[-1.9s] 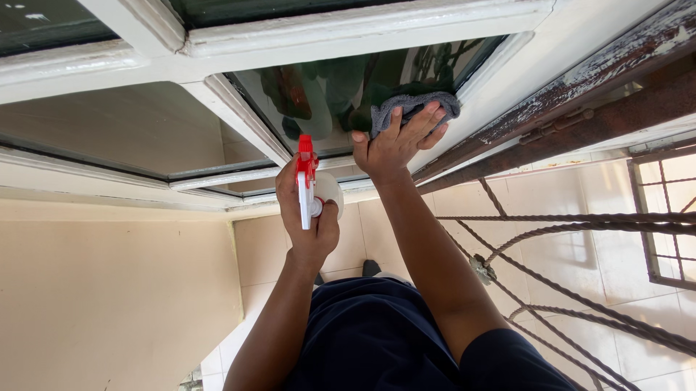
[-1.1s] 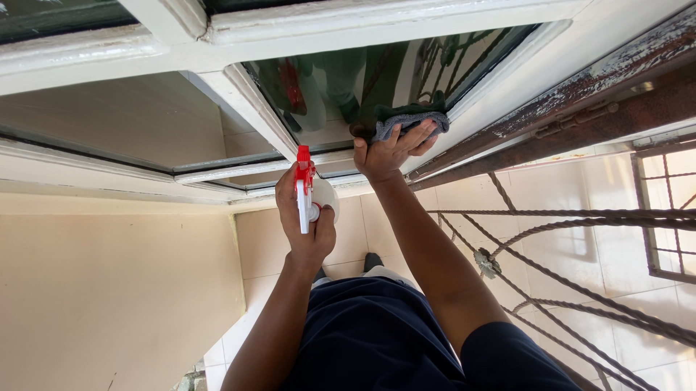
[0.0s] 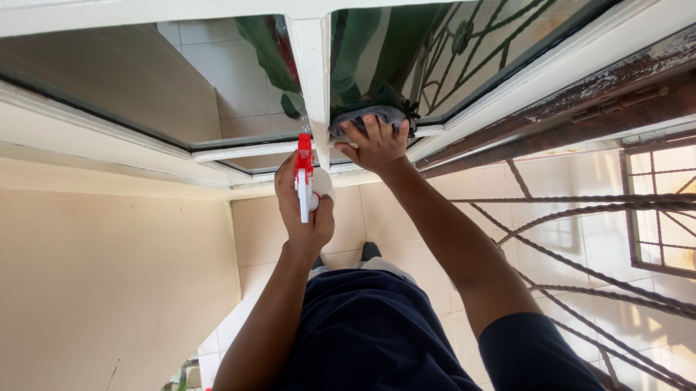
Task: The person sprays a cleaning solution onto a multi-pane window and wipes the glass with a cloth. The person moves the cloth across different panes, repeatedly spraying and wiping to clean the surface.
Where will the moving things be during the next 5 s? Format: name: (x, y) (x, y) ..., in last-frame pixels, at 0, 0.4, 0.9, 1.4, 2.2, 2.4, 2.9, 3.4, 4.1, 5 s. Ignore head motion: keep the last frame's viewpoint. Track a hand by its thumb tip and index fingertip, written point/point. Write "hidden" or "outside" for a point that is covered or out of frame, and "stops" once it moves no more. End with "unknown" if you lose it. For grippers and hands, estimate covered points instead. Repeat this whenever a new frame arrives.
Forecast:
white spray bottle with red nozzle: (310, 182) (312, 190) (326, 190) (333, 187) (321, 185) (315, 187) (316, 188) (325, 186) (329, 185) (329, 191)
gray cleaning cloth: (370, 119) (366, 120) (370, 127) (393, 125) (375, 125) (369, 125) (364, 125) (385, 122) (400, 120) (366, 124)
left hand: (318, 196)/(297, 155) (320, 204)/(299, 166) (334, 202)/(315, 165) (339, 200)/(323, 163) (327, 198)/(308, 162) (323, 201)/(304, 164) (324, 202)/(306, 165) (333, 203)/(315, 164) stops
right hand: (337, 147)/(343, 119) (337, 148)/(336, 120) (356, 159)/(337, 136) (378, 155)/(359, 133) (358, 156)/(338, 136) (349, 156)/(328, 135) (351, 155)/(329, 137) (368, 149)/(349, 134) (382, 147)/(363, 132) (354, 158)/(332, 140)

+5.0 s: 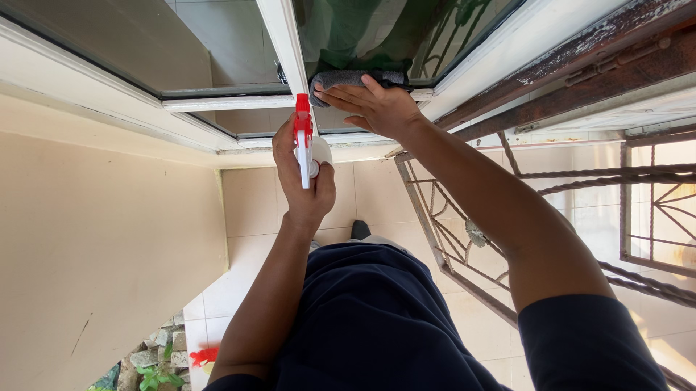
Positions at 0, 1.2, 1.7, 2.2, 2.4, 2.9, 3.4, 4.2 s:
white spray bottle with red nozzle: (309, 147) (302, 150) (294, 150) (282, 150) (278, 148) (264, 131) (262, 109) (284, 79)
gray cleaning cloth: (357, 84) (395, 82) (372, 84) (365, 78) (365, 65) (364, 48) (375, 27) outside
left hand: (317, 165)/(296, 117) (310, 168)/(289, 122) (303, 168)/(280, 121) (293, 169)/(267, 120) (289, 167)/(261, 116) (279, 155)/(245, 90) (277, 140)/(237, 59) (301, 120)/(262, 2)
right hand: (343, 122)/(318, 98) (374, 115)/(354, 91) (358, 118)/(332, 97) (354, 112)/(322, 90) (353, 103)/(317, 82) (350, 95)/(310, 71) (352, 83)/(310, 53) (349, 42)/outside

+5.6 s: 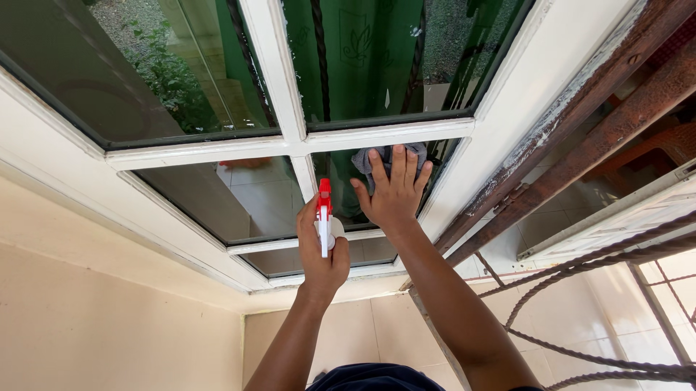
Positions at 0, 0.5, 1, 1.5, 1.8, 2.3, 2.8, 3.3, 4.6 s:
white spray bottle with red nozzle: (327, 223) (338, 219) (344, 214) (339, 214) (336, 217) (332, 222) (331, 226) (329, 232) (338, 226)
gray cleaning cloth: (389, 162) (417, 158) (429, 156) (430, 158) (426, 166) (419, 180) (415, 190) (411, 204) (416, 190)
left hand: (333, 237)/(318, 196) (344, 233)/(329, 193) (351, 228)/(335, 188) (346, 228)/(330, 190) (342, 230)/(327, 192) (338, 236)/(323, 198) (337, 240)/(322, 203) (336, 246)/(322, 208) (344, 239)/(331, 201)
right hand: (355, 179)/(375, 150) (377, 174)/(407, 145) (390, 169)/(424, 142) (391, 173)/(426, 149) (388, 181)/(422, 159) (384, 192)/(415, 173) (384, 200)/(411, 183) (384, 215)/(406, 200) (382, 201)/(410, 184)

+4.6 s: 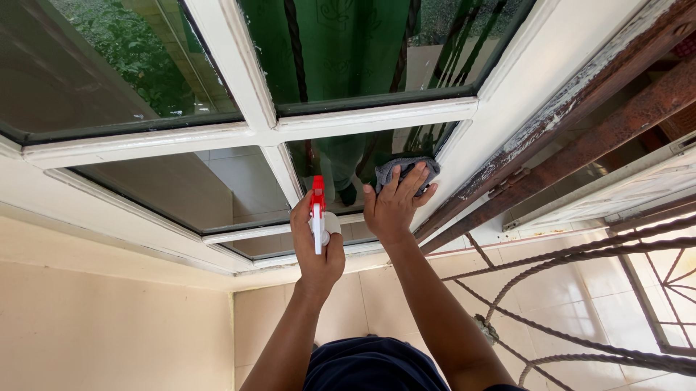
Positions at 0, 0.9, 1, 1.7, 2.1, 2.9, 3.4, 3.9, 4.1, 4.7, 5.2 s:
white spray bottle with red nozzle: (321, 220) (320, 219) (318, 222) (279, 232) (257, 236) (240, 236) (251, 233) (260, 236) (263, 237) (272, 243) (272, 246)
gray cleaning cloth: (408, 173) (420, 146) (420, 147) (391, 151) (354, 153) (330, 154) (331, 153) (336, 163) (336, 171) (335, 192) (335, 199)
left hand: (328, 234)/(311, 193) (328, 236)/(309, 188) (326, 239)/(307, 192) (292, 249)/(265, 203) (272, 252)/(242, 207) (253, 252)/(224, 206) (265, 248)/(239, 205) (270, 249)/(247, 210) (274, 248)/(250, 213) (278, 254)/(260, 220) (282, 256)/(261, 226)
right hand: (370, 185)/(401, 167) (372, 160)/(415, 132) (369, 161)/(413, 131) (338, 163)/(385, 137) (302, 169)/(344, 136) (277, 177)/(319, 139) (286, 180)/(319, 142) (296, 188)/(326, 156) (299, 192)/(324, 164) (304, 208)/(323, 185) (305, 215)/(324, 196)

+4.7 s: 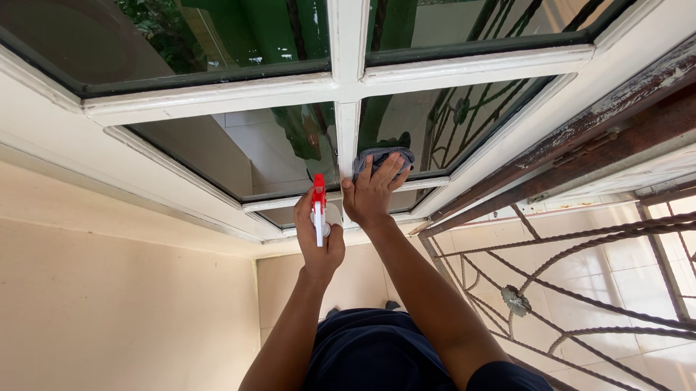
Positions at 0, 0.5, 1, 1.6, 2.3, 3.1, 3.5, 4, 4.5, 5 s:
white spray bottle with red nozzle: (323, 215) (322, 218) (328, 220) (337, 215) (351, 215) (326, 225) (319, 227) (325, 227) (335, 229) (338, 233)
gray cleaning cloth: (384, 163) (380, 171) (387, 169) (412, 166) (429, 168) (394, 174) (381, 177) (389, 173) (420, 168) (424, 166)
left hand: (328, 226)/(312, 191) (330, 228)/(313, 197) (334, 230)/(319, 197) (343, 226)/(330, 189) (358, 226)/(344, 191) (332, 236)/(318, 200) (325, 239)/(308, 203) (330, 239)/(316, 203) (340, 240)/(327, 205) (345, 246)/(330, 210)
right hand: (349, 179)/(372, 155) (347, 187)/(370, 167) (356, 182)/(382, 163) (400, 167)/(433, 164) (436, 163)/(449, 172) (405, 164)/(418, 177) (392, 164)/(403, 174) (404, 158)/(410, 170) (429, 155)/(443, 169) (416, 157)/(447, 163)

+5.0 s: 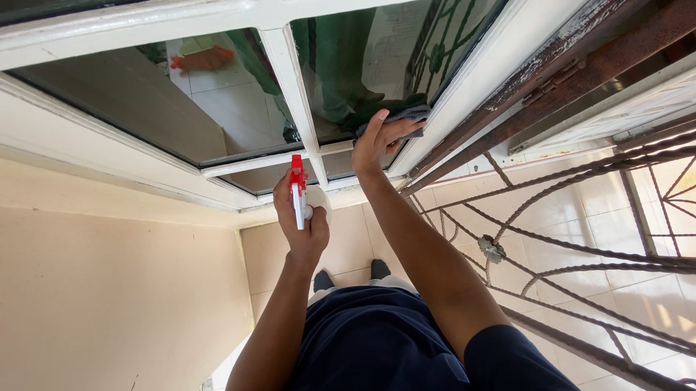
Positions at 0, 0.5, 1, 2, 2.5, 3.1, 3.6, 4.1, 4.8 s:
white spray bottle with red nozzle: (303, 197) (296, 200) (303, 195) (313, 192) (312, 191) (305, 197) (298, 199) (287, 199) (278, 199)
gray cleaning cloth: (396, 123) (398, 92) (367, 103) (438, 58) (427, 89) (411, 112) (381, 118) (346, 125) (347, 103)
left hand: (312, 210)/(291, 171) (305, 212)/(283, 175) (313, 207)/(291, 170) (321, 203)/(300, 168) (320, 204)/(301, 166) (313, 209)/(293, 172) (306, 212)/(286, 174) (295, 211)/(275, 173) (287, 212)/(266, 174)
right hand: (386, 113)/(420, 119) (344, 107)/(400, 79) (336, 135)/(347, 101) (392, 83)/(432, 50) (386, 106)/(421, 83) (370, 131)/(403, 108) (343, 139)/(374, 114) (307, 153)/(337, 123) (297, 136)/(337, 98)

